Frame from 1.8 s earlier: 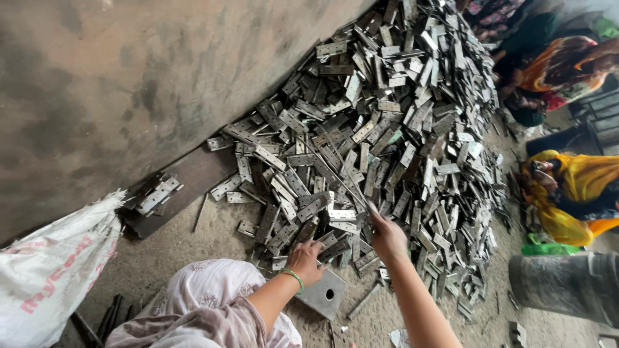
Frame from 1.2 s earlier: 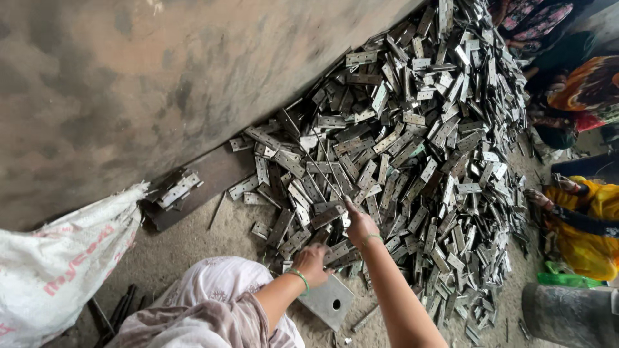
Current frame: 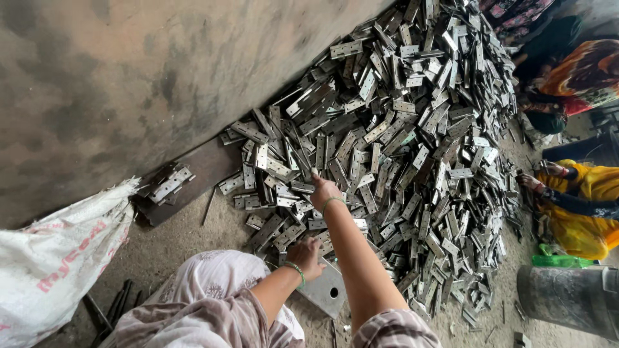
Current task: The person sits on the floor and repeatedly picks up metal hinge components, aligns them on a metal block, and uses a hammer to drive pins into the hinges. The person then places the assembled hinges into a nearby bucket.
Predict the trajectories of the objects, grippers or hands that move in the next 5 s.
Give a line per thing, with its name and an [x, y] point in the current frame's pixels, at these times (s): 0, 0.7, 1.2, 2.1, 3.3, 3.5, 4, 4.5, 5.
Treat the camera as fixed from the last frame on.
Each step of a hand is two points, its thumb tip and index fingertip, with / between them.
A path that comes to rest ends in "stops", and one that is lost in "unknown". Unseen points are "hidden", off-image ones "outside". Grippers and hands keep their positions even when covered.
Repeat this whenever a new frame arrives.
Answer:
long bent wire hook: [300, 153] [350, 217] [378, 218] [369, 240] [384, 294] stops
stack of metal hinges: hidden hidden hidden hidden hidden [298, 242] [295, 226] [293, 239] [291, 250]
steel hinge: hidden hidden hidden hidden hidden hidden [338, 214] [339, 276] [322, 294]
left hand: [327, 266]/[322, 245] [313, 266]/[302, 232] [322, 283]/[317, 247] [313, 271]/[304, 238] [311, 259]/[307, 242] [320, 251]/[310, 238] [299, 221]/[298, 217] [303, 230]/[300, 225] [305, 251]/[300, 243]
right hand: [323, 191]/[313, 173] [389, 279]/[381, 254] [398, 273]/[397, 259] [409, 298]/[403, 284] [314, 253]/[337, 252] [312, 256]/[322, 247] [314, 236]/[320, 217] [337, 282]/[332, 277] [320, 302]/[321, 298]

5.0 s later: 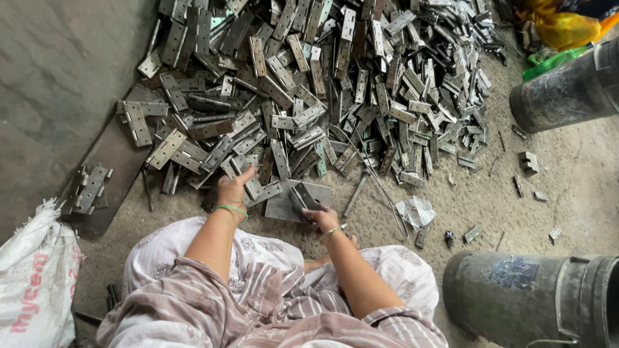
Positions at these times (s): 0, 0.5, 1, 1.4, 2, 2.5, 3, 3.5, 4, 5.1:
stack of metal hinges: [242, 174] [247, 176] [237, 162] [237, 168] [237, 176] [244, 171] [250, 170] [239, 160] [224, 155] [228, 161]
steel hinge: hidden hidden [285, 147] [315, 167] [306, 196] [280, 182] [280, 178] hidden hidden hidden
left hand: [254, 168]/[249, 164] [257, 160]/[254, 160] [229, 144]/[238, 149] [231, 150]/[239, 152] [241, 160]/[237, 162] [275, 175]/[257, 172] [274, 183]/[262, 172] [231, 143]/[243, 141] [238, 151]/[228, 143] [232, 149]/[228, 146]
right hand: [304, 206]/[307, 203] [287, 158]/[285, 156] [283, 154]/[288, 144] [331, 172]/[320, 165] [310, 203]/[309, 195] [283, 192]/[278, 183] [298, 180]/[291, 179] [283, 154]/[274, 153] [267, 206]/[261, 190] [307, 186]/[305, 185]

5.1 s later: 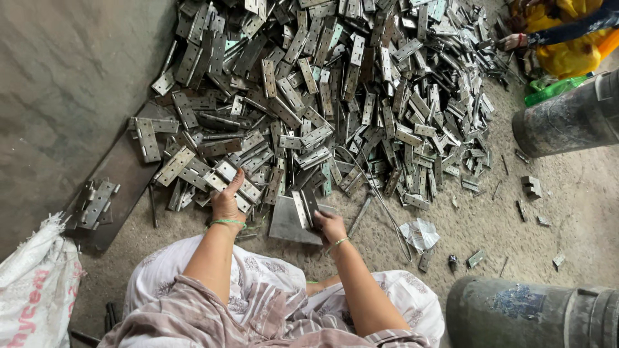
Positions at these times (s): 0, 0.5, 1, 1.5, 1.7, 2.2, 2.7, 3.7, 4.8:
stack of metal hinges: [235, 184] [241, 180] [233, 179] [245, 184] [244, 181] [240, 179] [241, 185] [251, 191] [264, 191]
steel hinge: hidden hidden hidden hidden [328, 167] [325, 173] [328, 200] hidden hidden
left hand: [239, 172]/[236, 169] [254, 179]/[252, 175] [238, 168]/[228, 160] [250, 182]/[251, 176] [250, 177]/[247, 171] [252, 178]/[245, 168] [249, 186]/[244, 176] [261, 201]/[259, 187] [248, 184]/[254, 178]
right hand: [312, 209]/[310, 207] [270, 183]/[287, 174] [285, 180]/[285, 176] [310, 163]/[312, 155] [313, 180]/[330, 168] [327, 170]/[328, 168] [335, 198]/[325, 197] [344, 178]/[361, 176] [306, 182]/[300, 175]

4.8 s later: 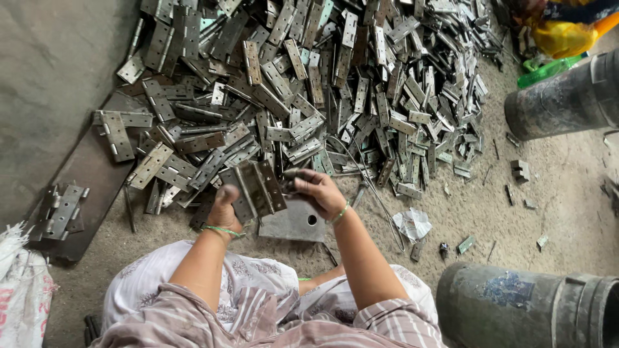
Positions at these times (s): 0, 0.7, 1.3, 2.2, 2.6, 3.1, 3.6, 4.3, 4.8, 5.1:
stack of metal hinges: [251, 190] [246, 184] [242, 198] [237, 190] [245, 181] [245, 181] [242, 196] [242, 188] stops
steel hinge: [305, 152] [309, 152] [310, 212] hidden hidden hidden hidden hidden hidden hidden
steel hinge: hidden hidden [304, 155] [304, 155] [304, 155] [304, 166] [303, 214] hidden hidden hidden
left hand: [234, 185]/[241, 176] [253, 181]/[257, 181] [239, 192]/[242, 185] [225, 187]/[235, 181] [237, 180]/[244, 176] [244, 185]/[244, 180] [242, 197]/[243, 190] [237, 187]/[246, 183] [240, 181]/[246, 175] [238, 183]/[244, 182]
right hand: [297, 181]/[291, 172] [308, 176]/[312, 160] [315, 212]/[308, 215] [254, 236]/[253, 213] [315, 167]/[311, 142] [316, 174]/[314, 162] [314, 217]/[310, 212] [282, 180]/[281, 165] [306, 183]/[286, 162] [304, 181]/[290, 162]

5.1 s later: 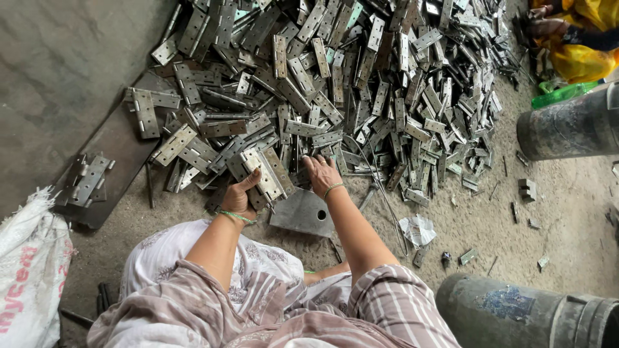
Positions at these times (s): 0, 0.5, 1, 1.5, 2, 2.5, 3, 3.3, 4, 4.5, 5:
stack of metal hinges: [260, 175] [260, 176] [258, 184] [262, 184] [267, 179] [267, 179] [260, 188] [263, 188] [301, 221] [305, 211] [310, 215]
steel hinge: hidden [331, 183] [321, 208] [282, 172] hidden hidden hidden hidden hidden hidden hidden
steel hinge: hidden hidden hidden hidden [317, 171] [333, 180] [311, 208] [330, 182] hidden hidden hidden
left hand: [257, 170]/[261, 170] [254, 173]/[262, 170] [255, 181]/[258, 173] [240, 181]/[261, 170] [263, 179]/[265, 177] [257, 177]/[262, 173] [252, 184]/[259, 177] [251, 181]/[259, 177] [308, 232]/[308, 222] [307, 225]/[311, 196] [307, 226]/[311, 199]
right hand: [316, 176]/[304, 157] [340, 188]/[332, 192] [320, 213]/[321, 213] [289, 197]/[287, 186] [309, 186]/[320, 172] [346, 191]/[333, 190] [318, 208]/[321, 214] [337, 195]/[341, 188] [309, 241]/[315, 218] [320, 221]/[317, 205] [357, 211]/[357, 215]

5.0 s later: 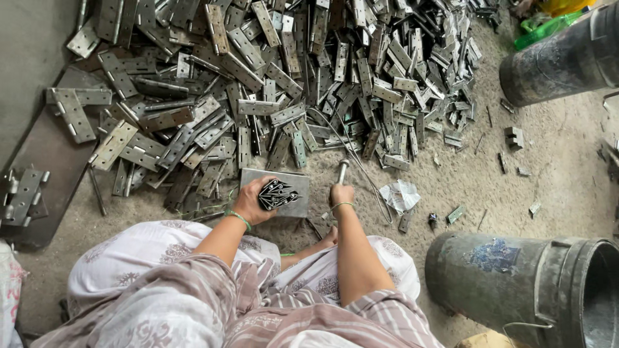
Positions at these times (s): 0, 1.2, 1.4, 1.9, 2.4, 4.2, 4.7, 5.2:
metal rod hammer: [341, 176] [299, 195] [283, 201] [288, 191] [281, 205] [335, 189] stops
stack of metal hinges: [277, 195] [279, 196] [278, 196] [277, 193] [283, 193] [283, 215] outside hidden
right hand: [333, 184]/[334, 188] [304, 219]/[294, 217] [290, 210]/[291, 213] [296, 209]/[291, 219] [287, 222]/[286, 225] [295, 217]/[281, 207] outside [518, 245]/[514, 234]

